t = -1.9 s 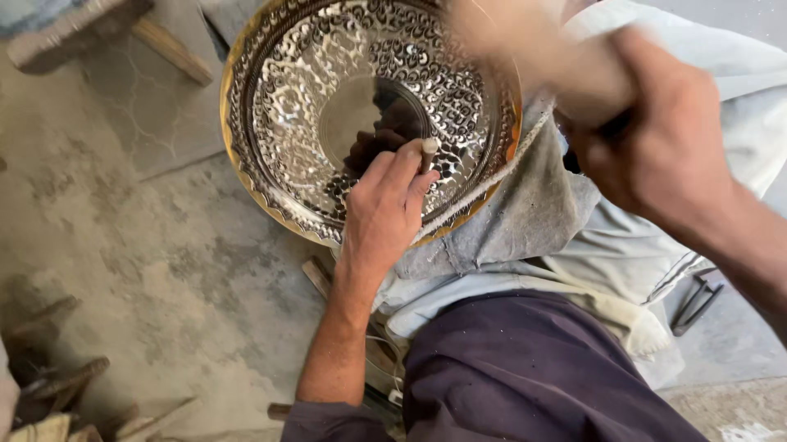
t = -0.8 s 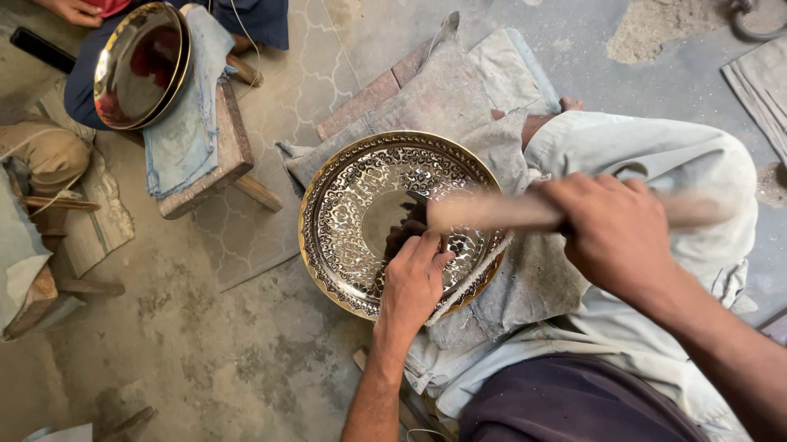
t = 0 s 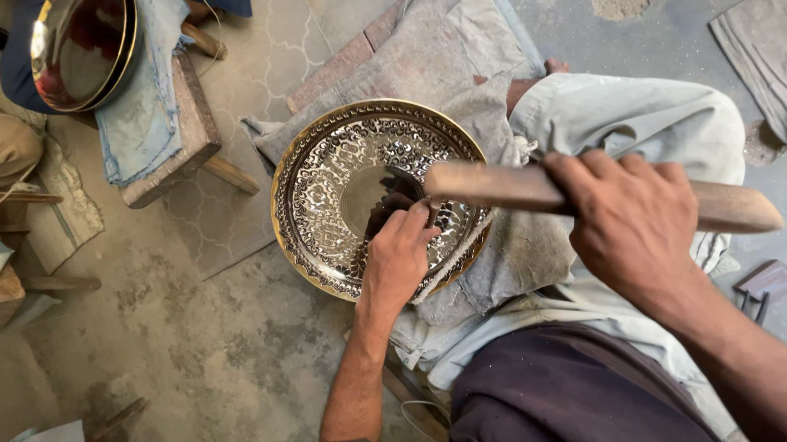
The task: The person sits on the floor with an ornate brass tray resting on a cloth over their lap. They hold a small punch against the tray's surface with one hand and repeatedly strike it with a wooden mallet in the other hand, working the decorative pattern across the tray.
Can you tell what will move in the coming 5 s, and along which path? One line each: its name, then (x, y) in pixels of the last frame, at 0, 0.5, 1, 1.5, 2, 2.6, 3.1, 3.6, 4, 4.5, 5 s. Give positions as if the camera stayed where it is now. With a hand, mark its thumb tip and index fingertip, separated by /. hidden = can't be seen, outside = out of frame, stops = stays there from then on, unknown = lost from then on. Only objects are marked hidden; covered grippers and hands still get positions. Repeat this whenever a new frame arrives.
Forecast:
wooden mallet: (596, 196) (560, 150) (588, 157) (553, 161) (548, 179) (565, 191) (575, 221) (577, 190) (568, 184) (576, 180) (570, 170)
small punch: (432, 211) (421, 207) (424, 204) (426, 206) (432, 208) (437, 210) (442, 211) (403, 199) (421, 214) (383, 206) (427, 208)
left hand: (433, 227)/(429, 200) (431, 223)/(419, 197) (434, 220)/(423, 191) (435, 222)/(426, 195) (436, 223)/(428, 200) (436, 228)/(435, 200) (436, 228)/(440, 199) (425, 215)/(409, 194) (434, 219)/(417, 200) (412, 217)/(393, 205) (433, 218)/(426, 193)
right hand: (580, 201)/(556, 155) (542, 169)/(539, 124) (563, 169)/(547, 128) (554, 175)/(549, 145) (561, 192)/(543, 162) (571, 219)/(550, 168) (575, 235)/(555, 168) (580, 237)/(596, 181) (547, 188)/(524, 134) (602, 214)/(589, 154) (613, 183)/(563, 133)

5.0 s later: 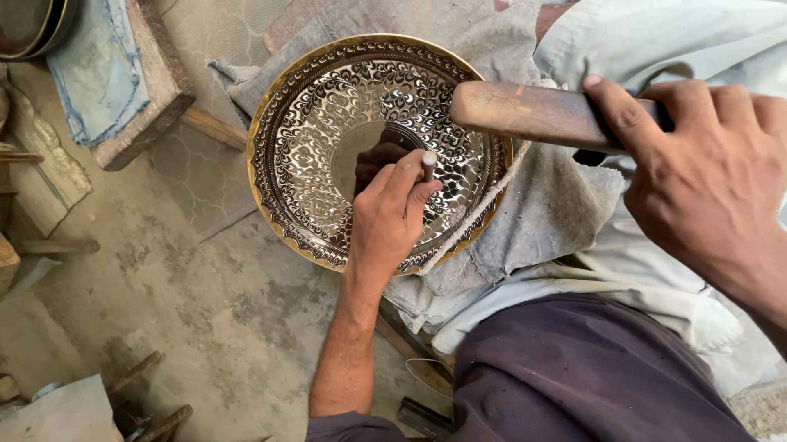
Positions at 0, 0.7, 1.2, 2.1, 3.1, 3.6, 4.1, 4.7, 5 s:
wooden mallet: (603, 123) (611, 146) (615, 151) (609, 154) (697, 61) (637, 90) (554, 102) (570, 118) (569, 95)
small punch: (428, 167) (431, 172) (434, 169) (437, 171) (441, 150) (409, 174) (416, 176) (420, 184) (424, 174)
left hand: (434, 179)/(427, 150) (430, 181)/(432, 150) (433, 182)/(437, 151) (435, 180)/(440, 148) (434, 169)/(440, 134) (423, 183)/(407, 159) (430, 187)/(413, 160) stops
right hand: (654, 140)/(599, 75) (613, 159)/(585, 87) (622, 173)/(605, 92) (623, 163)/(609, 92) (629, 124)/(625, 53) (657, 114)/(640, 64) (582, 131)/(554, 86) (583, 136)/(560, 87) (557, 133)/(552, 81)

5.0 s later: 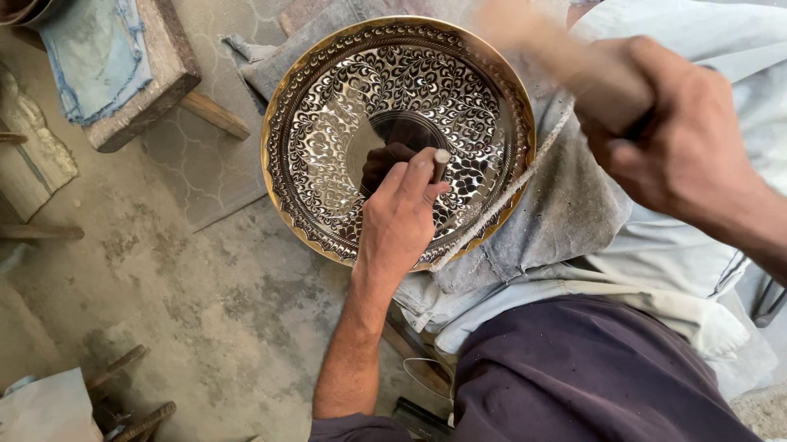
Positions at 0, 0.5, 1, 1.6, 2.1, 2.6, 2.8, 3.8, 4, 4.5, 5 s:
wooden mallet: (603, 83) (596, 99) (602, 133) (649, 108) (637, 92) (609, 118) (631, 120) (600, 178) (598, 183) (589, 192) (690, 145)
small punch: (439, 166) (444, 164) (451, 165) (449, 157) (435, 173) (437, 176) (440, 176) (449, 175) (451, 176) (450, 179) (448, 166)
left hand: (441, 182)/(435, 151) (440, 184)/(441, 153) (437, 186)/(446, 151) (446, 176)/(450, 140) (439, 187)/(433, 159) (437, 192)/(437, 161) (438, 192)/(437, 160) (442, 193)/(447, 159) (441, 193)/(445, 162) (439, 193)/(449, 160) (433, 186)/(445, 153)
right hand: (586, 124)/(586, 68) (605, 139)/(592, 94) (611, 164)/(597, 91) (602, 152)/(614, 94) (590, 153)/(598, 93) (600, 166)/(590, 124) (599, 171)/(603, 103) (593, 209)/(618, 131) (595, 215)/(619, 136) (617, 229)/(608, 145) (619, 199)/(599, 130)

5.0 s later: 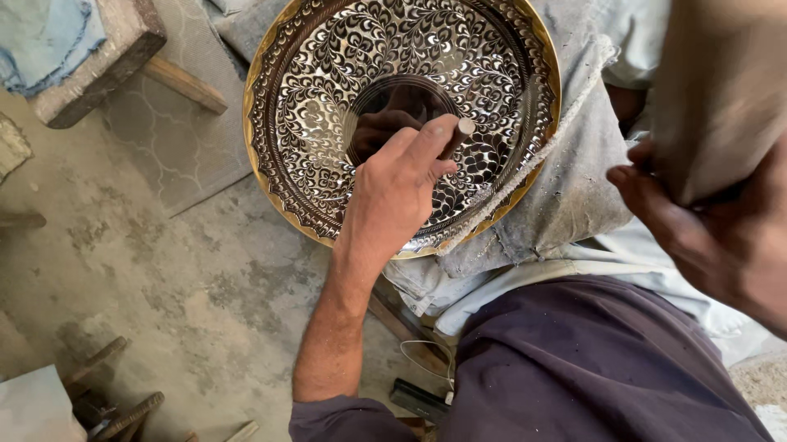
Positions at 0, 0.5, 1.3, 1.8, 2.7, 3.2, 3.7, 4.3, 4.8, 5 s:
wooden mallet: (716, 110) (684, 98) (655, 122) (622, 144) (599, 177) (589, 155) (641, 162) stops
small punch: (457, 136) (435, 152) (442, 153) (447, 153) (452, 153) (455, 143) (345, 236) (366, 270) (541, 227) (431, 223)
dark metal dividers: (779, 268) (779, 268) (779, 268) (779, 268) (779, 268) (779, 268) (779, 268) outside (635, 206) (546, 206)
left hand: (439, 159)/(456, 120) (438, 170)/(433, 135) (439, 170)/(442, 135) (436, 172)/(447, 136) (435, 172)/(451, 136) (434, 163)/(446, 128) (389, 218)/(351, 209) (403, 256)/(363, 253) (564, 258)/(554, 217) (469, 238)/(468, 211)
right hand: (648, 170)/(636, 91) (594, 154)/(622, 53) (610, 161)/(647, 76) (612, 198)/(624, 113) (619, 213)/(620, 119) (625, 195)/(631, 110) outside outside (674, 226)/(660, 205) (625, 221)/(628, 158)

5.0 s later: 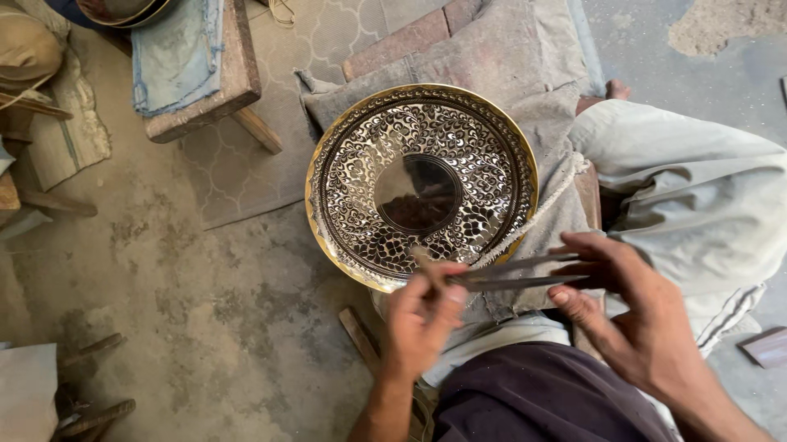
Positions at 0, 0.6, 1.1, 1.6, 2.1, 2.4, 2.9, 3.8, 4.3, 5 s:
wooden mallet: (588, 252) (588, 252) (622, 267) (743, 235) (656, 190) (634, 197) (659, 252) (649, 164) (643, 172) (652, 177)
small punch: (430, 269) (188, 128) (224, 246) (326, 264) (327, 251) (327, 255) (305, 288) (501, 207) stops
dark metal dividers: (516, 274) (223, 84) (218, 91) (218, 91) hidden hidden hidden hidden hidden hidden
left hand: (456, 285)/(459, 266) (194, 86)/(164, 80) (247, 235)/(225, 230) (347, 265)/(337, 256) (350, 259)/(341, 247) (351, 261)/(340, 248) (331, 282)/(314, 272) (503, 219)/(503, 188) stops
right hand: (568, 293)/(574, 250) (599, 295)/(616, 268) (609, 327)/(642, 282) (688, 266)/(712, 273) (544, 199)/(576, 184) (553, 203)/(581, 177) (559, 265)/(576, 236) (696, 202)/(693, 152) (680, 208)/(667, 149) (667, 218)/(683, 163)

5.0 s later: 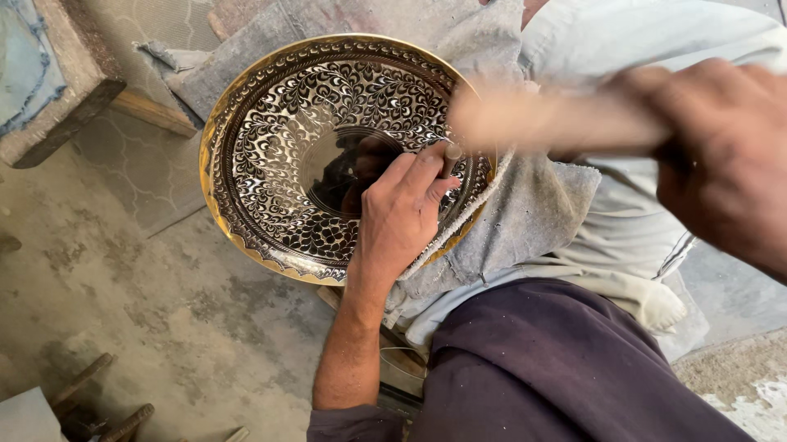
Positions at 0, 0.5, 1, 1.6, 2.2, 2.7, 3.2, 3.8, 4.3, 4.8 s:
wooden mallet: (615, 123) (635, 121) (612, 151) (600, 92) (547, 115) (573, 79) (548, 122) (557, 121) (557, 113) (560, 67)
small punch: (450, 161) (451, 161) (450, 166) (412, 171) (420, 171) (421, 166) (424, 169) (425, 168) (419, 175) (393, 182)
left hand: (449, 176)/(448, 143) (450, 177)/(452, 143) (444, 179)/(452, 148) (434, 178)/(414, 166) (437, 176)/(418, 160) (436, 176)/(422, 159) (438, 176)/(422, 159) (435, 178)/(423, 157) (428, 183)/(412, 165) (420, 184)/(399, 182)
right hand: (635, 144)/(652, 76) (645, 143)/(658, 73) (665, 155)/(625, 104) (645, 124)/(631, 48) (605, 128)/(549, 50) (602, 129)/(543, 85) (595, 128)/(538, 74) (627, 142)/(587, 83) (636, 101)/(558, 84) (523, 141)/(495, 64)

